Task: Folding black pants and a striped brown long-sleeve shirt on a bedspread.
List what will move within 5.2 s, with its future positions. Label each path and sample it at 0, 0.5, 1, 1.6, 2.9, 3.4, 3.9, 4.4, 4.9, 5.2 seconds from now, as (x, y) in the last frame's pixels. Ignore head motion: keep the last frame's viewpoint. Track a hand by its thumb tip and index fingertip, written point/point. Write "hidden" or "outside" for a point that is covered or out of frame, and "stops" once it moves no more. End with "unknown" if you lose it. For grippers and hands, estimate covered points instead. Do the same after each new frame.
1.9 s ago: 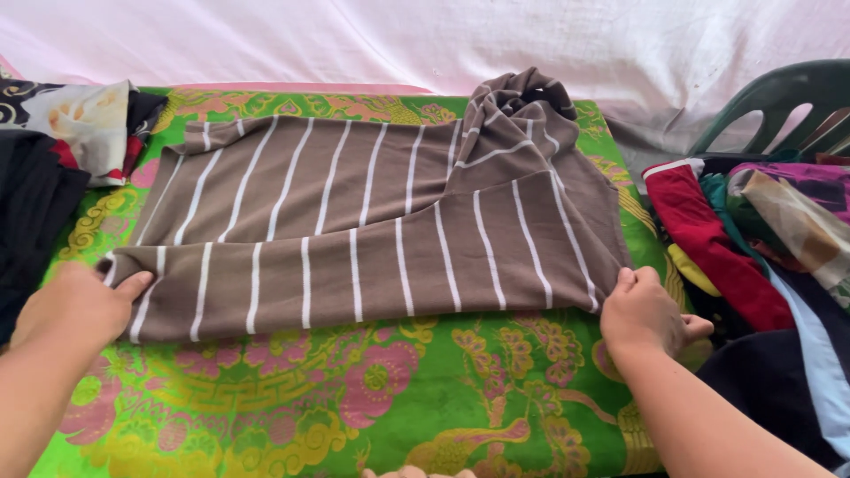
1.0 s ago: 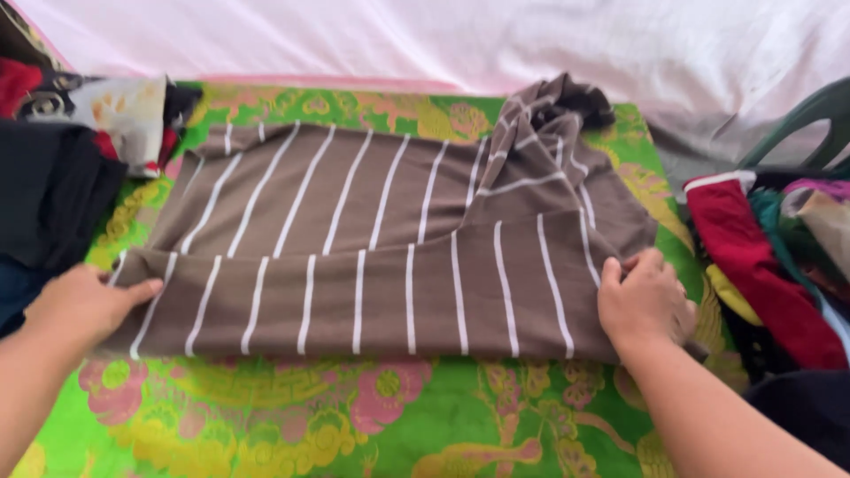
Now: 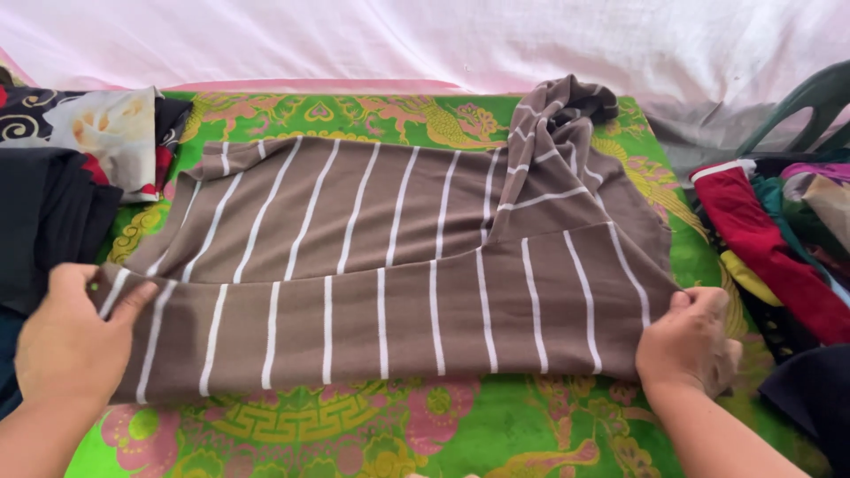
left hand: (150, 287)/(87, 285) (133, 288)/(77, 285) (115, 297)/(56, 297) (212, 332)/(198, 296) (93, 386)/(80, 309) (126, 373)/(66, 382) (105, 365)/(64, 380) (153, 318)/(126, 291) (102, 385)/(55, 413) (40, 391)/(26, 391)
right hand: (680, 295)/(688, 299) (695, 311)/(702, 313) (683, 300)/(697, 311) (466, 293)/(457, 263) (621, 278)/(656, 261) (648, 291)/(670, 300) (658, 291)/(682, 297) (661, 293)/(676, 300) (663, 297)/(683, 304) (665, 300)/(681, 302)

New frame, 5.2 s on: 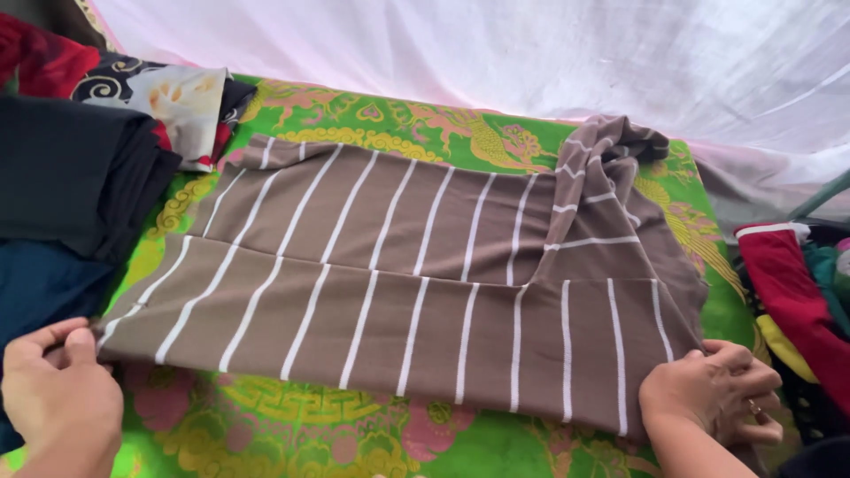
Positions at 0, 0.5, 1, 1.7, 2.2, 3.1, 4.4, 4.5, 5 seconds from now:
brown striped long-sleeve shirt: (422, 276) (428, 282) (428, 282) (422, 279) (417, 282) (441, 283) stops
left hand: (91, 331)/(79, 329) (82, 314)/(83, 312) (274, 307)/(263, 254) (477, 358)/(499, 297) (475, 359)/(496, 297) (435, 248)/(422, 206) (259, 198)/(246, 185) (241, 247)/(237, 235) (203, 271)/(187, 265)
right hand: (695, 354)/(712, 359) (685, 348)/(712, 341) (597, 322)/(630, 287) (591, 139)/(591, 120) (626, 106)/(624, 112) (643, 329)/(695, 278) (655, 366)/(668, 343) (659, 377)/(661, 355) (701, 404)/(689, 390)

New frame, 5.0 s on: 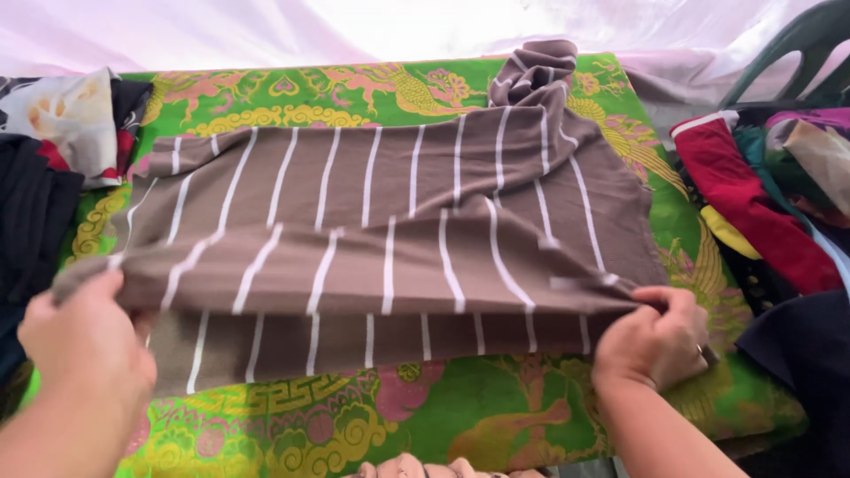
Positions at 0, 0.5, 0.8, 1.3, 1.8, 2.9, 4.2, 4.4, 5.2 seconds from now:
brown striped long-sleeve shirt: (392, 239) (390, 233) (390, 240) (389, 241) (393, 239) (394, 243) (391, 278) (386, 284) (386, 294)
left hand: (130, 275)/(111, 272) (134, 314)/(79, 293) (140, 304)/(97, 291) (146, 302)/(119, 265) (156, 299)/(149, 243) (223, 191)/(221, 169) (114, 265)/(117, 248) (110, 262)/(96, 245) (133, 267)/(84, 251)
right hand: (652, 307)/(640, 296) (663, 341)/(669, 309) (641, 288)/(642, 269) (520, 225)/(534, 230) (513, 227)/(519, 224) (572, 161)/(588, 139) (628, 231)/(626, 218) (615, 161)/(619, 148) (465, 136)/(484, 130)

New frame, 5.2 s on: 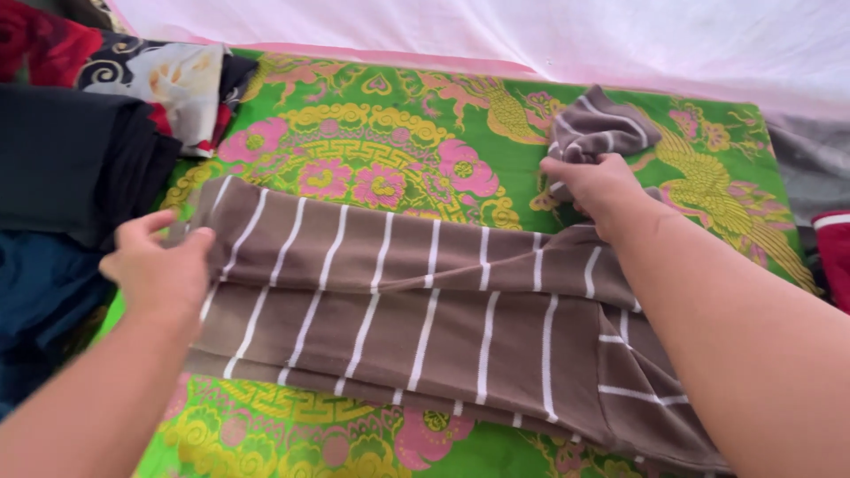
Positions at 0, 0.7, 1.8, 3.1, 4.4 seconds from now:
brown striped long-sleeve shirt: (432, 312) (431, 310) (430, 306) (430, 295) (431, 290)
left hand: (209, 243)/(172, 220) (190, 239)/(200, 213) (207, 189)/(196, 165) (176, 186)/(160, 149) (457, 380)/(505, 354)
right hand: (549, 170)/(570, 166) (679, 352)/(667, 355) (729, 228)/(771, 224) (567, 300)/(560, 262) (662, 286)/(632, 263)

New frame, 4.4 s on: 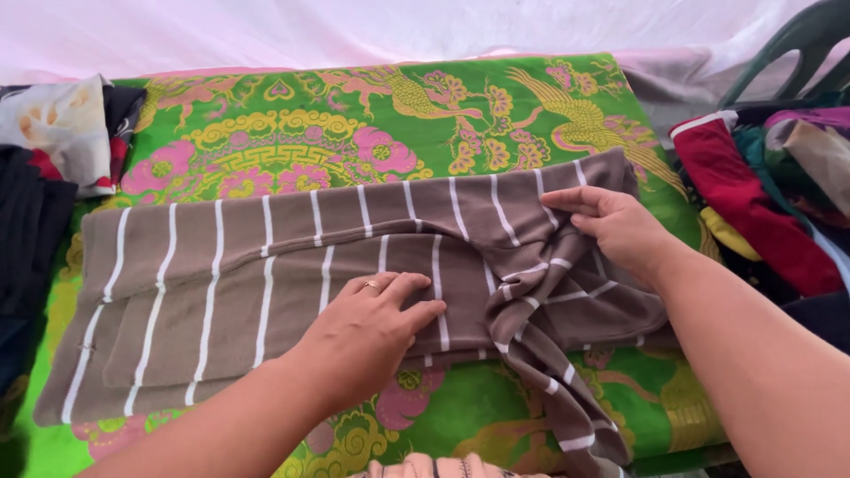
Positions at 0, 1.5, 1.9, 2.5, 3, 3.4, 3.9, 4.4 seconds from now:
brown striped long-sleeve shirt: (372, 272) (389, 263) (388, 269) (382, 266) (371, 283) (367, 281) stops
left hand: (406, 341)/(443, 304) (288, 173)/(298, 147) (273, 178)/(215, 139) (249, 161)/(294, 151) (194, 252)/(161, 203) (206, 275)/(187, 221) (216, 287)/(197, 230) (182, 258)/(167, 197)
right hand: (569, 216)/(542, 203) (557, 227)/(553, 203) (575, 197)/(571, 186) (574, 178)/(554, 182) (550, 163)/(557, 144) (479, 230)/(494, 179) (480, 238)/(495, 189) (442, 236)/(451, 182)

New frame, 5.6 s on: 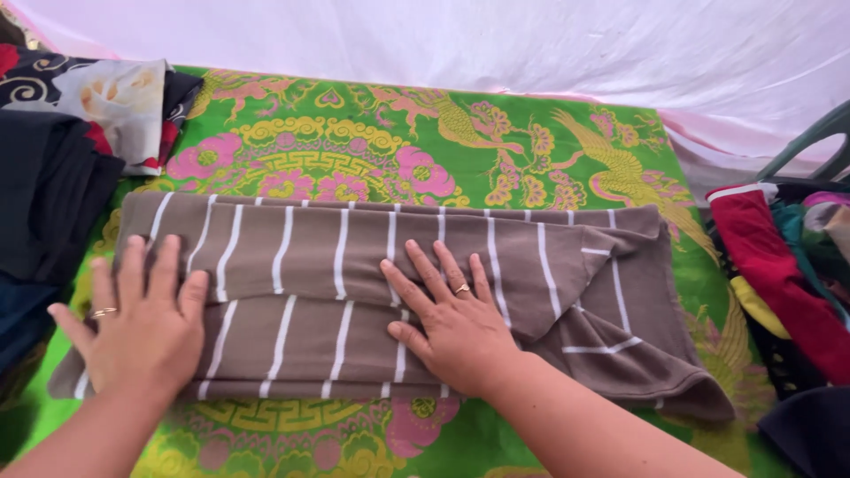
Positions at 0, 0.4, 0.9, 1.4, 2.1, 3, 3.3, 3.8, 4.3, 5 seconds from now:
brown striped long-sleeve shirt: (385, 299) (385, 299) (366, 301) (401, 304) (455, 304) (486, 308) stops
left hand: (204, 280)/(178, 238) (177, 280)/(148, 243) (171, 270)/(148, 242) (171, 257)/(110, 258) (318, 240)/(298, 203) (370, 338)/(361, 258) (377, 348)/(383, 271) (386, 373)/(380, 285) (334, 225)/(335, 184) (373, 328)/(377, 265)
right hand: (392, 328)/(387, 265) (391, 326)/(388, 263) (365, 328)/(358, 245) (305, 385)/(276, 292) (365, 207)/(317, 232) (353, 276)/(366, 230) (366, 296)/(393, 237) (363, 263)/(364, 205) (367, 255)/(389, 195) (380, 370)/(386, 247)

